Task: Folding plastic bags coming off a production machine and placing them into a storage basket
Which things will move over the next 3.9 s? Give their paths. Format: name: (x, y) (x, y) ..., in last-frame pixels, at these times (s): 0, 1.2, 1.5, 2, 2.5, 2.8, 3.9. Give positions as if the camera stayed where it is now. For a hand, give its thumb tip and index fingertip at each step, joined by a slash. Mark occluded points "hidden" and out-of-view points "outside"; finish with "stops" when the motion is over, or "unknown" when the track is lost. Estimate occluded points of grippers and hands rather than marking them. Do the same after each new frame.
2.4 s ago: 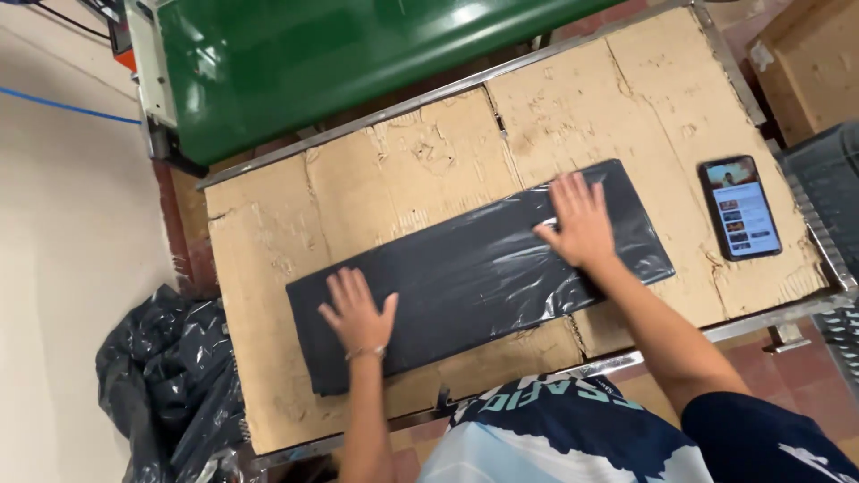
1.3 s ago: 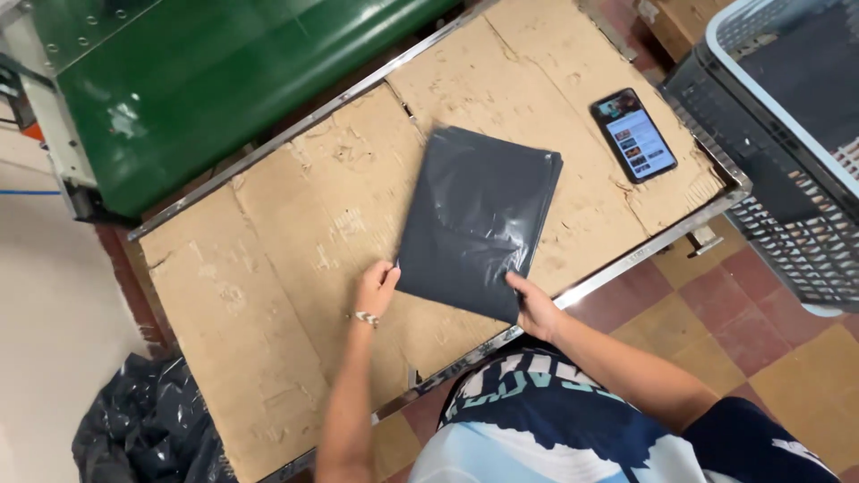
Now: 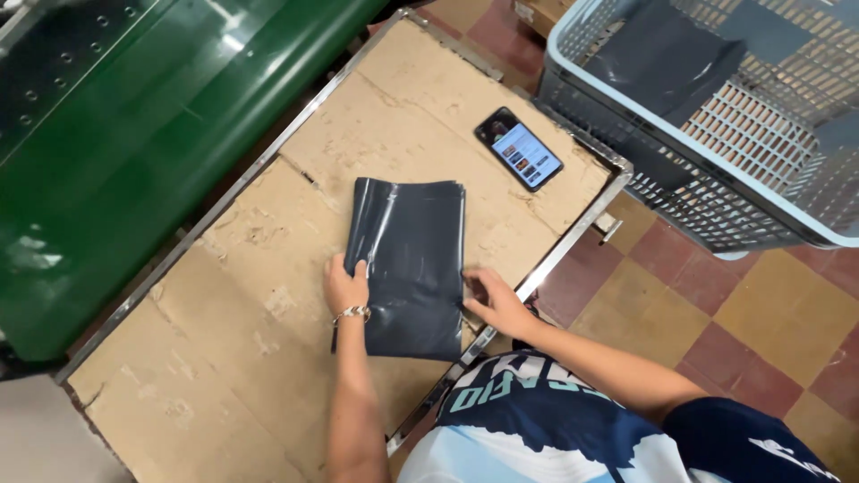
black plastic bag: (407, 268) (663, 43) outside outside (633, 87) (648, 70) (669, 50)
left hand: (362, 262)/(348, 259) (416, 212)/(410, 208) (414, 230)/(412, 229) (410, 239)/(407, 240) (432, 226)/(428, 228) (435, 230)/(432, 233) (446, 260)/(444, 262)

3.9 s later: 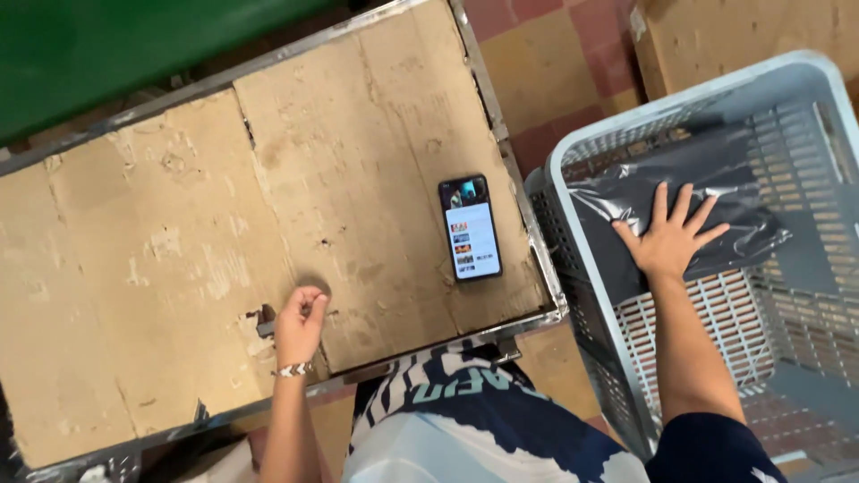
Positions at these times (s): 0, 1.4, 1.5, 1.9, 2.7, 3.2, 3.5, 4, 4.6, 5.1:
black plastic bag: (678, 215) (642, 237) (642, 237) (642, 237) hidden hidden hidden hidden hidden hidden
left hand: (323, 298)/(322, 297) (155, 340)/(155, 333) (149, 344)/(147, 336) (161, 327)/(163, 325) (169, 323)/(169, 324) (165, 323)/(167, 326) (163, 323)/(163, 326) (154, 220)/(160, 222) (72, 136)/(110, 120) (48, 277)/(73, 295)
right hand: (614, 222)/(664, 183) (257, 294)/(271, 250) (260, 297)/(276, 254) (260, 302)/(275, 258) (264, 293)/(270, 259) (262, 293)/(272, 258) (263, 292)/(272, 257) (266, 295)/(275, 260) (287, 291)/(290, 257) (311, 231)/(316, 193)

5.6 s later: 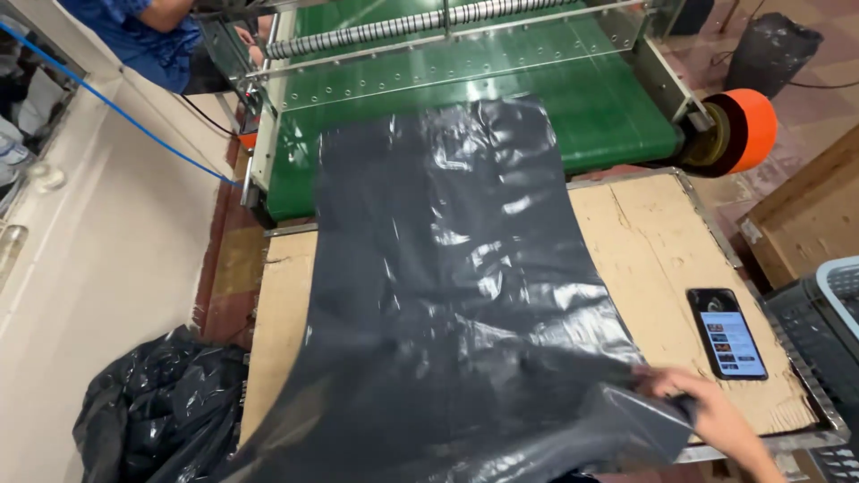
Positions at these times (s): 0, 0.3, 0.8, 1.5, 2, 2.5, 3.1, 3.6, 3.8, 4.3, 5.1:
black plastic bag: (450, 315) (429, 269) (464, 269) (457, 307) (458, 267) (455, 224) (462, 258) (461, 243) (455, 254) (444, 268) (447, 277)
right hand: (648, 410)/(653, 403) (665, 294)/(645, 290) (634, 339)/(641, 352) (637, 387)/(648, 384) (514, 341)/(529, 309) (470, 290)/(468, 256) (547, 188)/(555, 178) (580, 240)/(575, 238) (583, 247)/(576, 244) (484, 258)/(484, 226) (615, 222)/(613, 222)

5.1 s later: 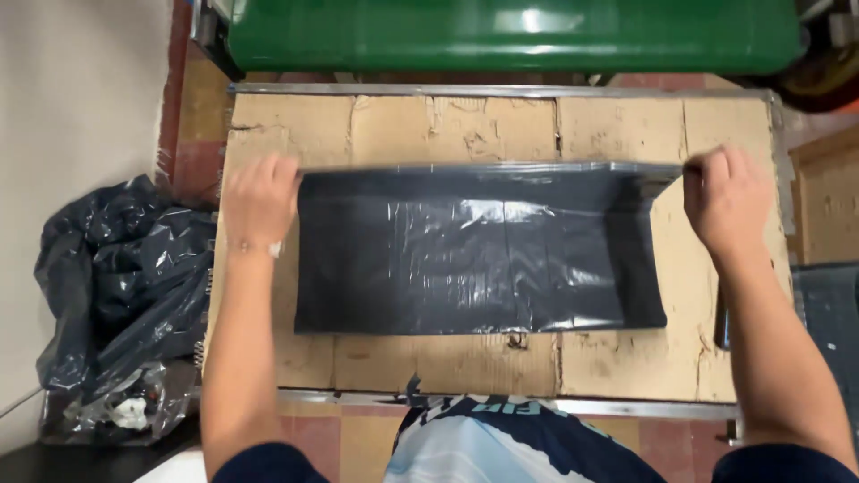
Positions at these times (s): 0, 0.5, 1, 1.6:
black plastic bag: (479, 248) (477, 276) (480, 281) (486, 273)
left hand: (295, 174)/(293, 175) (320, 337)/(325, 339) (434, 322)/(418, 283) (430, 259)/(403, 216)
right hand: (693, 169)/(691, 169) (630, 334)/(632, 326) (491, 321)/(503, 271) (526, 246)/(556, 204)

